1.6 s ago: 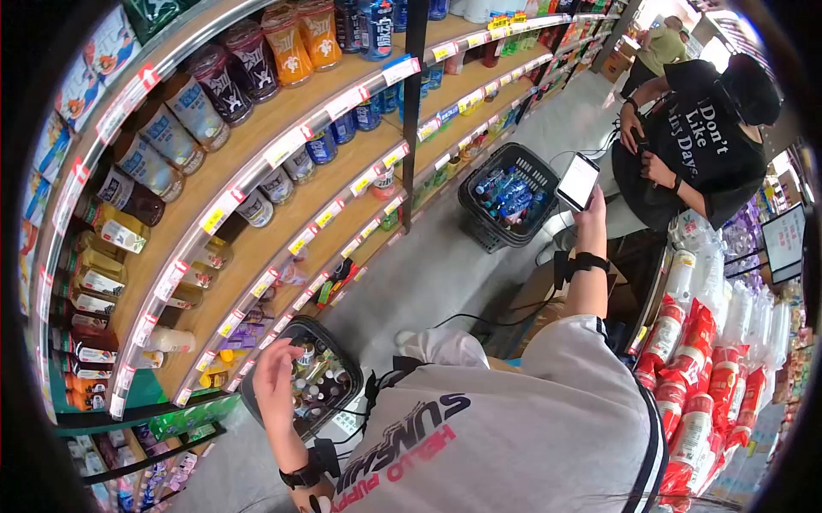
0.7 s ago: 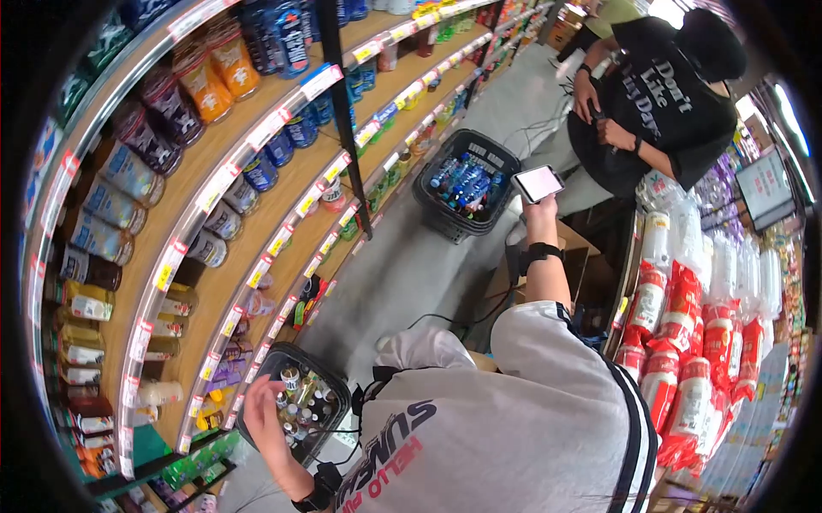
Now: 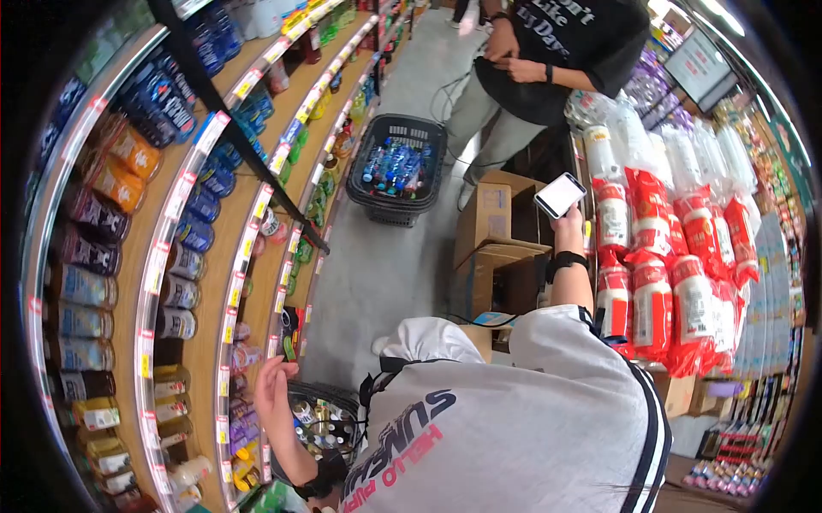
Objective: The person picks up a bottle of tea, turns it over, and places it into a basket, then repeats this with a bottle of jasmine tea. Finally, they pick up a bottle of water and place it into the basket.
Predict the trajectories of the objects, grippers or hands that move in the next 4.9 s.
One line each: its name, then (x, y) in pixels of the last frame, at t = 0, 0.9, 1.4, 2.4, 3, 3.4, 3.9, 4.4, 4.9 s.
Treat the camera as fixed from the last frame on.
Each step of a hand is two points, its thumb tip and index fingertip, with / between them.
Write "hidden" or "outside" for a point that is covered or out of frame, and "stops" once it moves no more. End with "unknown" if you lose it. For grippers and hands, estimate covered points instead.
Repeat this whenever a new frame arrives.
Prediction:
smartphone: (560, 195) (472, 251) (454, 245) (411, 211) (436, 184) (426, 179) (419, 163) hidden hidden
left hand: (280, 372)/(279, 357) (295, 386)/(295, 372) (286, 395)/(284, 381) (275, 409)/(272, 397) (274, 401)/(272, 390) (274, 403)/(273, 391) (274, 404)/(272, 392) (277, 438)/(267, 428) (296, 502)/(288, 496)
right hand: (576, 200)/(567, 189) (512, 262)/(502, 259) (507, 244)/(495, 241) (479, 196)/(469, 193) (481, 176)/(471, 169) (478, 173)/(467, 166) (477, 153)/(464, 147) (377, 284)/(378, 290) (291, 364)/(297, 361)

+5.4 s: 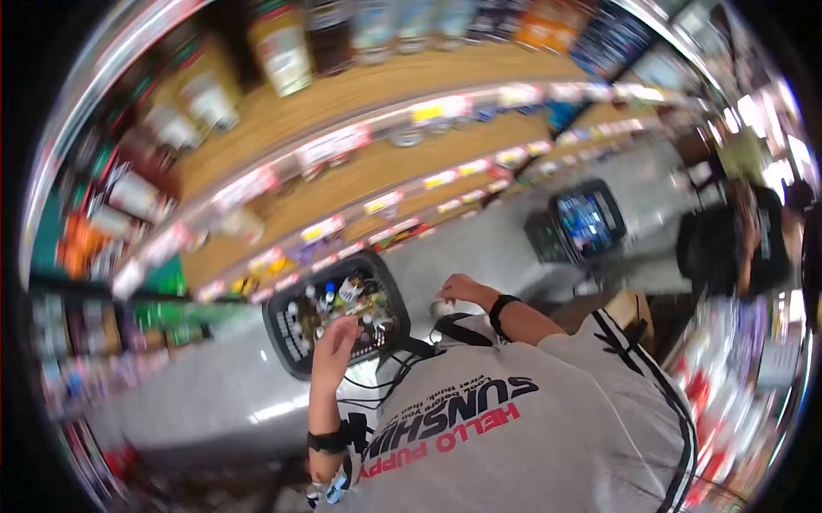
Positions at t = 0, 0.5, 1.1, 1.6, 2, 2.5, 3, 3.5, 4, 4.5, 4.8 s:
dark red pu'er tea bottle: (135, 190) (135, 190) (135, 190) (135, 190) (135, 190) (135, 190) (135, 190) (125, 187) (142, 386) (231, 497) (263, 489)
left hand: (353, 332)/(355, 319) (471, 314)/(473, 306) (638, 463)/(640, 441) (647, 488)/(631, 491) outside outside (164, 274)/(134, 258) (172, 205)/(125, 219) (166, 477)/(135, 382) outside/(207, 500) outside/(214, 490)
right hand: (438, 297)/(446, 300) (530, 315)/(528, 322) (563, 282)/(563, 290) (545, 272)/(548, 282) (495, 256)/(498, 262) (429, 280)/(436, 285) (259, 249)/(247, 236) (127, 214)/(117, 159) (262, 473)/(149, 416) outside outside

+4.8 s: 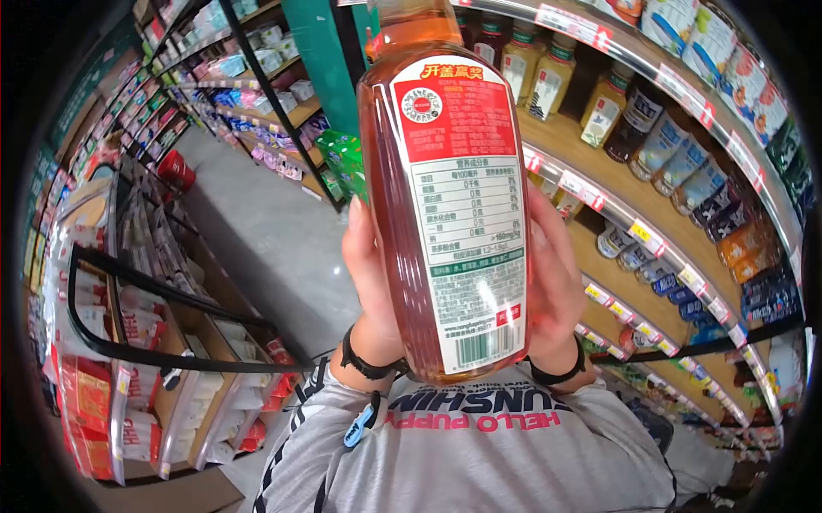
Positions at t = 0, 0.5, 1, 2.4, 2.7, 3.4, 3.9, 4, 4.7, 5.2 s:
dark red pu'er tea bottle: (446, 199) (464, 219) (465, 224) (461, 213) (461, 207) (502, 185) (492, 198) (506, 203) (475, 188) (448, 222)
left hand: (346, 196)/(427, 161) (366, 219)/(452, 192) (371, 218)/(452, 192) (392, 192)/(461, 182) (390, 182)/(463, 172) (402, 155)/(490, 146) (409, 155)/(503, 141) (409, 149)/(507, 135) (443, 193)/(468, 143) (497, 323)/(448, 197)
right hand: (473, 347)/(514, 227) (485, 359)/(518, 252) (506, 363)/(530, 220) (567, 231)/(487, 119) (556, 217)/(486, 118) (415, 270)/(494, 74) (426, 218)/(509, 76) (436, 224)/(517, 92) (538, 349)/(534, 145) (537, 371)/(526, 220)

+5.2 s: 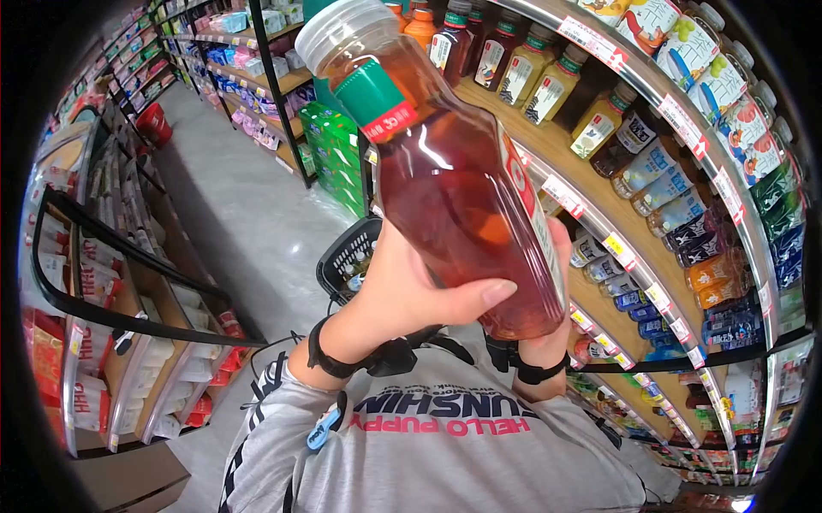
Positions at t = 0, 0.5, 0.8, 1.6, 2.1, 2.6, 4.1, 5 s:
dark red pu'er tea bottle: (456, 192) (453, 211) (462, 247) (689, 317) (693, 332) (692, 325) (692, 339) (699, 334)
left hand: (514, 293)/(467, 164) (502, 322)/(431, 191) (476, 361)/(479, 223) (687, 393)/(667, 249) (694, 398)/(682, 268) (711, 367)/(668, 257) (699, 363)/(682, 279) (686, 378)/(698, 286)
right hand: (530, 354)/(526, 207) (491, 355)/(503, 224) (468, 402)/(562, 294) (642, 410)/(697, 344) (646, 412)/(695, 349) (647, 407)/(695, 337) (649, 407)/(708, 347) (655, 411)/(708, 340)

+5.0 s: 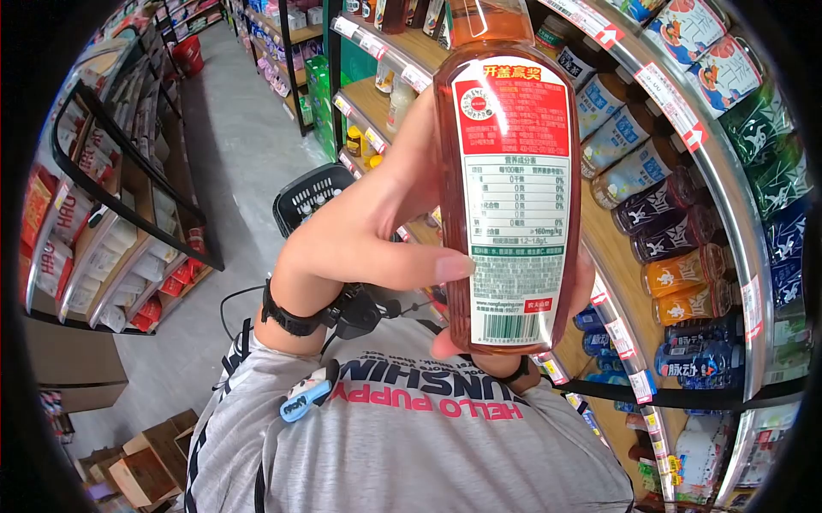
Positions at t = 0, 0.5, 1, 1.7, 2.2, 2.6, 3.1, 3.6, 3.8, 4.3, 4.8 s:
dark red pu'er tea bottle: (507, 186) (471, 174) (488, 149) (451, 163) (421, 177) (412, 151) (330, 73) (345, 52) (374, 28) (417, 4) (424, 4)
left hand: (462, 277)/(474, 83) (458, 245)/(453, 93) (464, 264)/(434, 71) (390, 245)/(429, 106) (314, 108)/(424, 99) (324, 99)/(404, 100) (325, 69)/(327, 40) (319, 59)/(336, 12) (349, 46)/outside (366, 74)/(378, 38) (370, 101)/(386, 79)
right hand: (418, 351)/(575, 245) (413, 309)/(539, 223) (442, 278)/(499, 258) (436, 296)/(522, 289) (421, 310)/(463, 244) (428, 307)/(454, 219) (323, 155)/(365, 82) (331, 72)/(365, 45) (368, 35)/(388, 8) (395, 14)/(430, 3) (404, 15)/(440, 10)

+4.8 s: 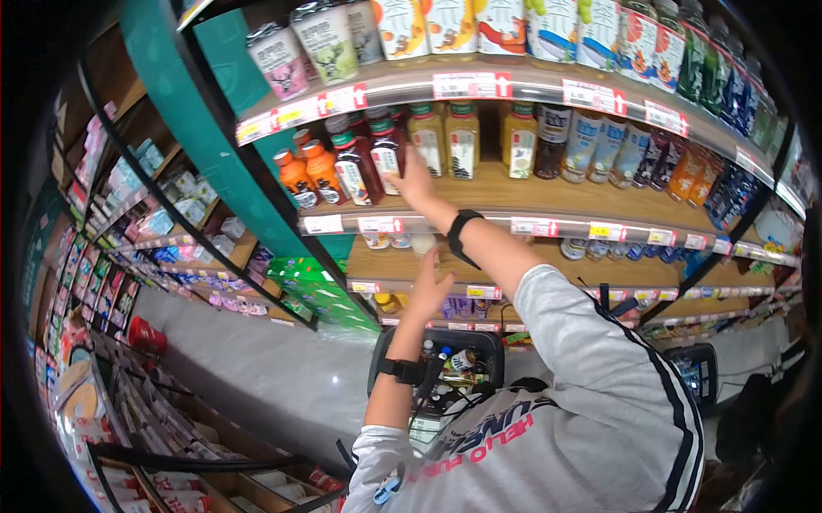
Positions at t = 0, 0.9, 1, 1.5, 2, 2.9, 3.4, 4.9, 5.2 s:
left hand: (455, 275)/(439, 246) (477, 314)/(479, 299) (485, 316)/(487, 300) (548, 321)/(548, 305) (604, 320)/(600, 303) (605, 311)/(602, 293) (562, 305)/(561, 294) (527, 140)/(510, 127) (546, 162)/(521, 137)
right hand: (385, 175)/(407, 147) (541, 311)/(540, 301) (545, 308)/(543, 299) (597, 288)/(592, 279) (648, 299)/(644, 292) (681, 295)/(678, 291) (635, 259)/(629, 255) (544, 156)/(540, 122) (708, 262)/(718, 212)

